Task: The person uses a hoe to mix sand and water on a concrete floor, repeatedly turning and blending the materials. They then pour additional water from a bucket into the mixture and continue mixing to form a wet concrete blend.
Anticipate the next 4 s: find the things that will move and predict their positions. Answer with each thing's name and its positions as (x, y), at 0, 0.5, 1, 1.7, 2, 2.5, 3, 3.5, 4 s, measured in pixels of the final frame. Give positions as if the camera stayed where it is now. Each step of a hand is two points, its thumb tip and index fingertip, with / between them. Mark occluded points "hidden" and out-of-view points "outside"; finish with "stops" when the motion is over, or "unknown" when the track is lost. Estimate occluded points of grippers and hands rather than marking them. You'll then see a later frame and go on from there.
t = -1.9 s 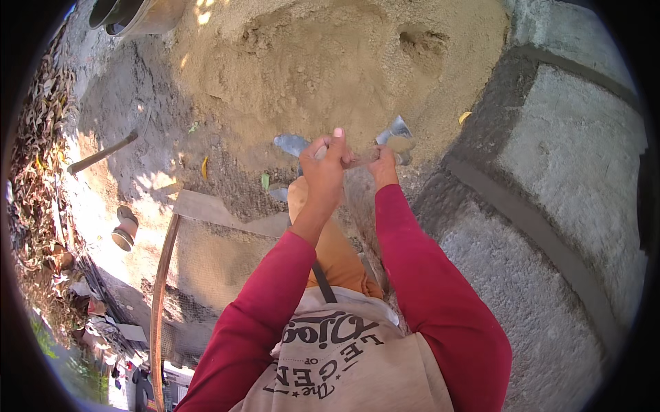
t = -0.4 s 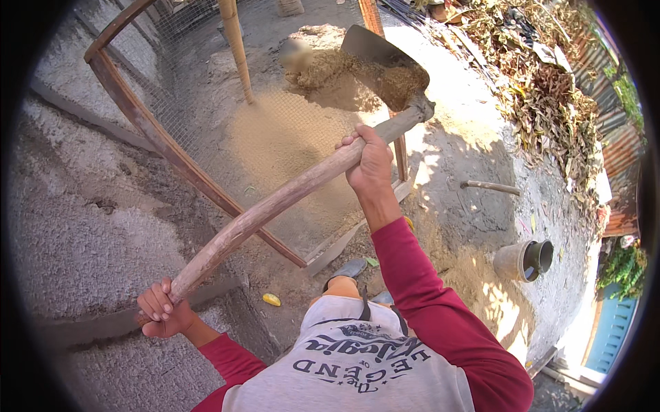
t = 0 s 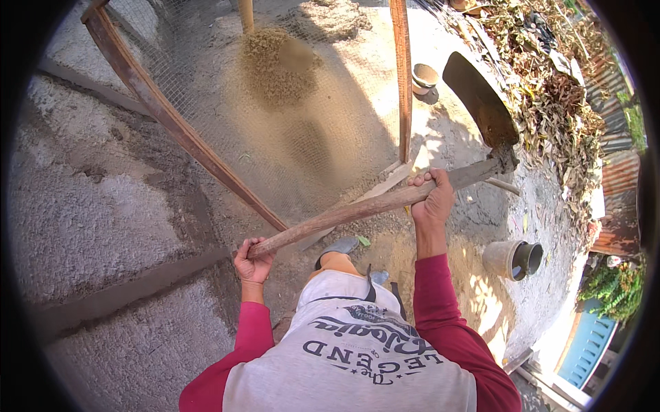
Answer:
wooden-handled hoe: (397, 198) (387, 280) (386, 312) (455, 253) (410, 294) (435, 320) (442, 335) (369, 182) (349, 190)
left hand: (242, 241)/(250, 242) (292, 210)/(287, 211) (339, 280)/(338, 265) (422, 302)/(420, 299) (396, 328)/(397, 329) (428, 357)/(428, 357) (450, 339)/(448, 335) (201, 205)/(216, 171) (222, 297)/(215, 289)
right hand: (433, 168)/(435, 172) (428, 290)/(429, 294) (399, 320)/(398, 324) (439, 262)/(447, 259) (398, 296)/(400, 297) (425, 319)/(424, 320) (442, 331)/(437, 333) (395, 172)/(396, 175) (389, 150)/(389, 143)

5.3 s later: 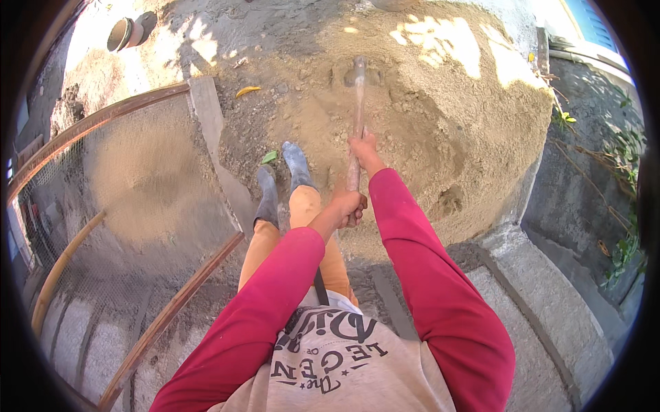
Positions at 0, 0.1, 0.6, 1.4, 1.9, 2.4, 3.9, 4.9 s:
wooden-handled hoe: (358, 124) (356, 145) (402, 165) (140, 320) (119, 357) (256, 240) (391, 134) (128, 380)
left hand: (365, 203)/(362, 203) (364, 213)/(361, 213) (427, 241)/(418, 228) outside (218, 402)/(213, 394) (214, 330)/(209, 331) (453, 180)/(433, 172) outside
right hand: (350, 139)/(355, 131) (348, 157)/(351, 153) (397, 159)/(393, 162) (162, 180)/(168, 177) (67, 320)/(62, 313) (294, 149)/(302, 149) (405, 137)/(398, 141) (85, 344)/(82, 335)

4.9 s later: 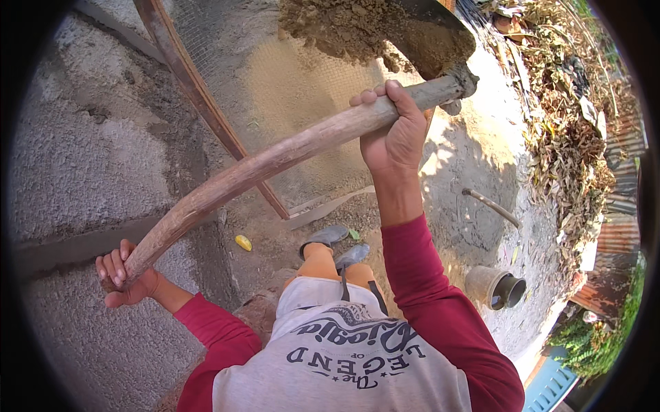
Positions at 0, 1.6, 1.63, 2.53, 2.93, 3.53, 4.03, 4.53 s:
wooden-handled hoe: (325, 134) (390, 294) (390, 295) (432, 279) (331, 150) (375, 229) (381, 294) (433, 253)
left hand: (108, 305)/(106, 276) (371, 331)/(366, 330) (372, 332)/(368, 331) (487, 295)/(475, 295) (71, 293)/(82, 264) (231, 187)/(228, 195) (347, 300)/(340, 292) (404, 293)/(401, 289)
right hand: (392, 85)/(392, 81) (374, 297)/(376, 299) (374, 298)/(375, 299) (444, 297)/(441, 294) (391, 124)/(388, 124) (430, 226)/(431, 225) (391, 285)/(392, 288) (421, 255)/(433, 254)

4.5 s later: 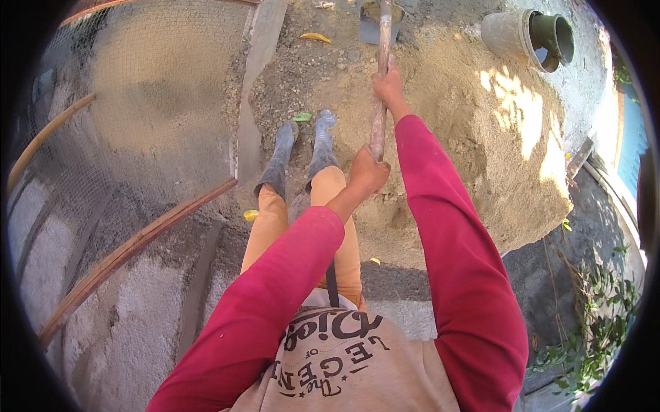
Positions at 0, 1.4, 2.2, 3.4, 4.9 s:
wooden-handled hoe: (383, 67) (442, 265) (86, 365) (343, 206) (362, 203)
left hand: (384, 167)/(376, 163) (468, 318)/(449, 305) (186, 407)/(177, 396) (278, 279)/(270, 270) (351, 278)/(342, 254)
right hand: (377, 77)/(393, 59) (452, 203)/(447, 192) unknown

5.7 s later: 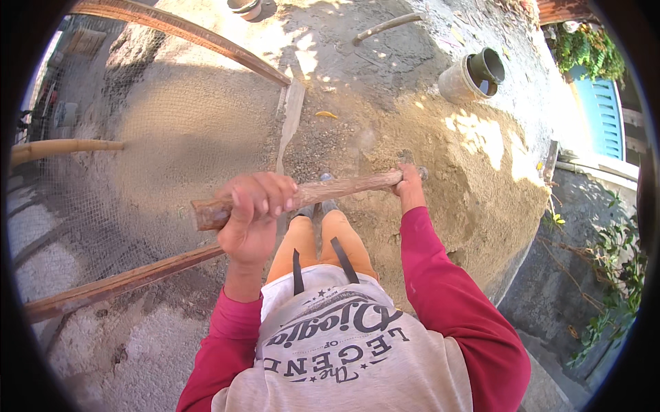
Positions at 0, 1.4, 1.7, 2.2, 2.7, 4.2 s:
wooden-handled hoe: (345, 186) (378, 256) (390, 261) (419, 166) (408, 100) (479, 131)
left hand: (237, 199)/(264, 216) (287, 213)/(270, 214) (311, 236)/(287, 224) (383, 245)/(378, 236) (429, 116)/(428, 117) (506, 113)/(499, 120)
right hand: (397, 165)/(398, 167) (438, 252)/(437, 255) (436, 261)/(435, 262) (419, 150)/(421, 152) (390, 88)/(391, 76) (472, 135)/(465, 134)

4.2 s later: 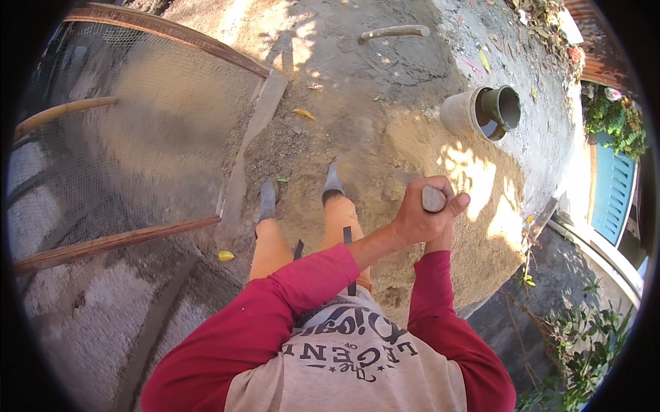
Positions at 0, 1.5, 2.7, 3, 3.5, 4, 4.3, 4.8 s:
wooden-handled hoe: (434, 199) (294, 256) (369, 161) (381, 199) (401, 243) (200, 206) (77, 285) (177, 251)
left hand: (463, 204)/(451, 209) (208, 283)/(199, 279) (374, 235)/(366, 229) (389, 259)/(385, 261) (419, 280)/(412, 275) (79, 271)/(101, 280) (114, 390)/(109, 377) (125, 284)/(132, 285)
right hand: (436, 192)/(429, 187) (359, 221)/(369, 223) (362, 170)/(373, 160) (373, 203)/(380, 198) (401, 233)/(399, 230) (314, 149)/(318, 149) (79, 174)/(87, 163) (230, 186)/(234, 177)

